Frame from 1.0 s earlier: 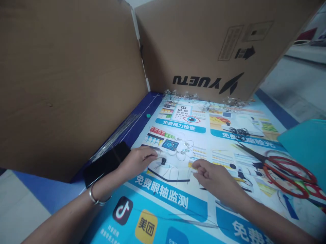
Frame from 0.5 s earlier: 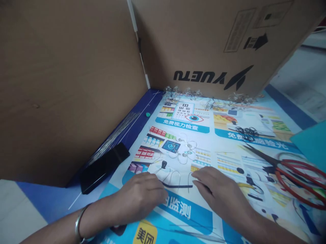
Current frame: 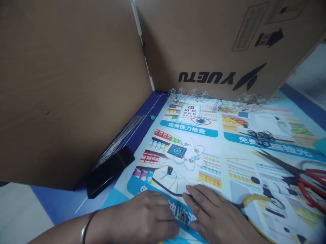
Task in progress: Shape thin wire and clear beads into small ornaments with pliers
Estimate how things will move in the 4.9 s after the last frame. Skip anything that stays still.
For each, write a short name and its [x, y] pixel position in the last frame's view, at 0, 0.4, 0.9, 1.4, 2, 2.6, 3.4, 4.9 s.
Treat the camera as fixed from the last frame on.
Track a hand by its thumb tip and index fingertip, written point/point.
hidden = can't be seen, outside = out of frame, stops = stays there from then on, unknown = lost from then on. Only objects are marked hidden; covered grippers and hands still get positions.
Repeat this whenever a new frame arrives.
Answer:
yellow-handled needle-nose pliers: [252, 209] [252, 209] [252, 209] [252, 209] [252, 209] [252, 209] [252, 209] [237, 209]
left hand: [174, 231]/[176, 232] [166, 190]/[170, 182] [164, 185]/[168, 176] [157, 167]/[160, 155] [156, 166]/[159, 157] [154, 215]/[152, 210] [166, 243]/outside outside
right hand: [190, 221]/[184, 197] [192, 223]/[187, 197] [192, 224]/[187, 197] [193, 226]/[187, 199] outside/[187, 227] outside outside [263, 228]/[239, 209]

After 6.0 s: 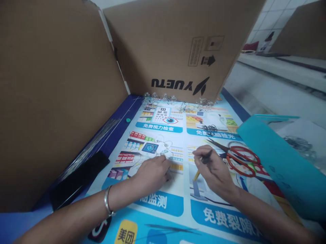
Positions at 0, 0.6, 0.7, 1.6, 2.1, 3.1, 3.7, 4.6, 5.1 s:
yellow-handled needle-nose pliers: [204, 161] [193, 162] [197, 160] [185, 174] [191, 162] [181, 169] [181, 170] [181, 177] [184, 169]
looped wire ornament with clear bead: [172, 161] [175, 160] [175, 157] [176, 169] [169, 156] [164, 163] [165, 164] [168, 169] [164, 162]
left hand: [167, 173]/[167, 169] [163, 170]/[164, 170] [162, 164]/[163, 166] [175, 168]/[177, 171] [161, 151]/[165, 159] [165, 154]/[165, 165] [166, 156]/[165, 165] [168, 165]/[169, 172] [165, 156]/[163, 168]
right hand: [197, 159]/[194, 155] [188, 162]/[185, 158] [191, 160]/[186, 156] [178, 174]/[179, 178] [186, 164]/[179, 157] [185, 169]/[181, 164] [187, 169]/[180, 164] [182, 180]/[186, 180] [185, 170]/[183, 164]

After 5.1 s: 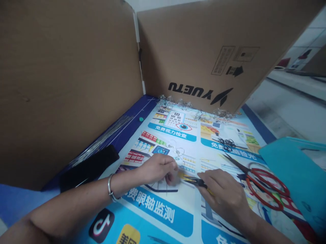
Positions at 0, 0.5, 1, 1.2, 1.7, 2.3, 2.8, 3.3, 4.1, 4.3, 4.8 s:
yellow-handled needle-nose pliers: [201, 183] [190, 190] [190, 190] [189, 190] [189, 195] [189, 201] [201, 178] [213, 167] [208, 170] stops
looped wire ornament with clear bead: [178, 170] [178, 179] [177, 180] [177, 179] [179, 182] [183, 188] [181, 167] [201, 170] [151, 143] [152, 143] hidden
left hand: [180, 163]/[176, 176] [182, 169]/[182, 180] [182, 169]/[182, 181] [182, 168]/[181, 179] [182, 176]/[179, 187] [177, 191]/[180, 191] [177, 166]/[178, 172] [194, 175]/[195, 176] [147, 149]/[146, 148] [148, 146]/[147, 150] [155, 135]/[159, 134]
right hand: [200, 184]/[198, 177] [199, 191]/[191, 184] [197, 191]/[190, 183] [198, 192]/[191, 183] [190, 198]/[193, 197] [189, 203]/[194, 205] [200, 182]/[197, 180] [208, 169]/[204, 175] [203, 175]/[198, 172] [203, 175]/[198, 173] [203, 174]/[199, 175]

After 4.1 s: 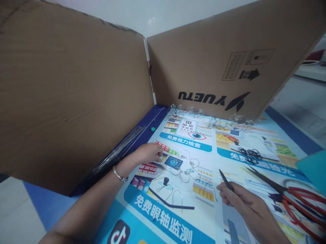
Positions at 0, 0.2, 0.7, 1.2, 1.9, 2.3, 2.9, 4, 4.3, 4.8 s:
yellow-handled needle-nose pliers: [229, 186] [230, 187] [229, 189] [221, 200] [218, 197] [218, 198] [217, 199] [216, 199] [215, 199] [215, 204]
looped wire ornament with clear bead: hidden hidden [170, 149] [193, 171] [193, 173] [193, 174] [193, 175] [193, 175] [193, 174] [196, 180]
left hand: [160, 159]/[159, 159] [161, 157]/[160, 160] [167, 145]/[171, 144] [200, 172]/[196, 172] [195, 169]/[189, 171] [197, 170]/[190, 172] [197, 172]/[191, 173] [195, 172]/[190, 174] [196, 172]/[191, 174] [202, 184]/[197, 182]
right hand: [223, 192]/[217, 188] [223, 192]/[217, 188] [223, 191]/[218, 191] [218, 201]/[216, 194] [221, 199]/[217, 188] [222, 200]/[217, 188] [222, 202]/[215, 190] [224, 201]/[217, 190] [221, 201]/[215, 191] [214, 209]/[216, 207]

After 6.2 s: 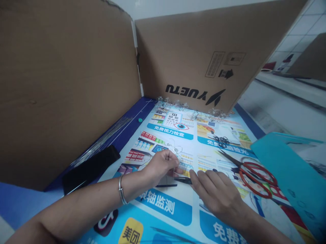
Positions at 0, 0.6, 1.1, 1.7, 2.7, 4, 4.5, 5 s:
yellow-handled needle-nose pliers: [190, 181] [189, 182] [189, 184] [192, 185] [189, 185] [187, 192] [188, 192] [200, 181]
looped wire ornament with clear bead: [177, 163] [176, 164] [178, 167] [181, 170] [151, 140] hidden hidden hidden
left hand: [183, 161]/[177, 161] [184, 162]/[177, 162] [182, 162]/[179, 164] [180, 168]/[183, 172] [149, 141]/[148, 142] [146, 156]/[147, 157] [146, 154]/[146, 157] [141, 157]/[142, 161]
right hand: [197, 183]/[189, 174] [197, 183]/[190, 176] [192, 185]/[194, 186] [189, 187]/[203, 199] [186, 188]/[187, 191] [188, 195]/[184, 182] [186, 196]/[183, 183] [199, 184]/[194, 175]

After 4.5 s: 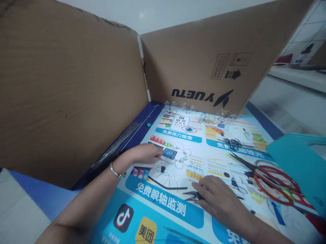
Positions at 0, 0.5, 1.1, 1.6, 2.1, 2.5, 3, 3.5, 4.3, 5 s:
yellow-handled needle-nose pliers: [199, 195] [210, 185] [206, 180] [210, 173] [208, 178] [210, 178] [208, 181] [208, 182] [206, 185] [205, 194]
looped wire ornament with clear bead: [163, 158] [160, 160] [187, 164] [189, 160] [188, 164] [189, 166] [189, 167] [188, 168] [186, 169] [192, 179]
left hand: [156, 158]/[156, 161] [152, 160]/[152, 164] [190, 164]/[188, 168] [192, 157]/[189, 161] [192, 160]/[189, 166] [191, 162]/[188, 167] [192, 165]/[189, 169] [193, 167]/[189, 170] [194, 166]/[189, 171] [194, 175]/[194, 182]
right hand: [197, 199]/[193, 186] [209, 188]/[204, 178] [204, 183]/[203, 177] [210, 174]/[209, 169] [209, 179]/[208, 173] [211, 180]/[210, 172] [211, 183]/[209, 176] [212, 185]/[207, 177] [210, 188]/[206, 181] [204, 197]/[215, 205]

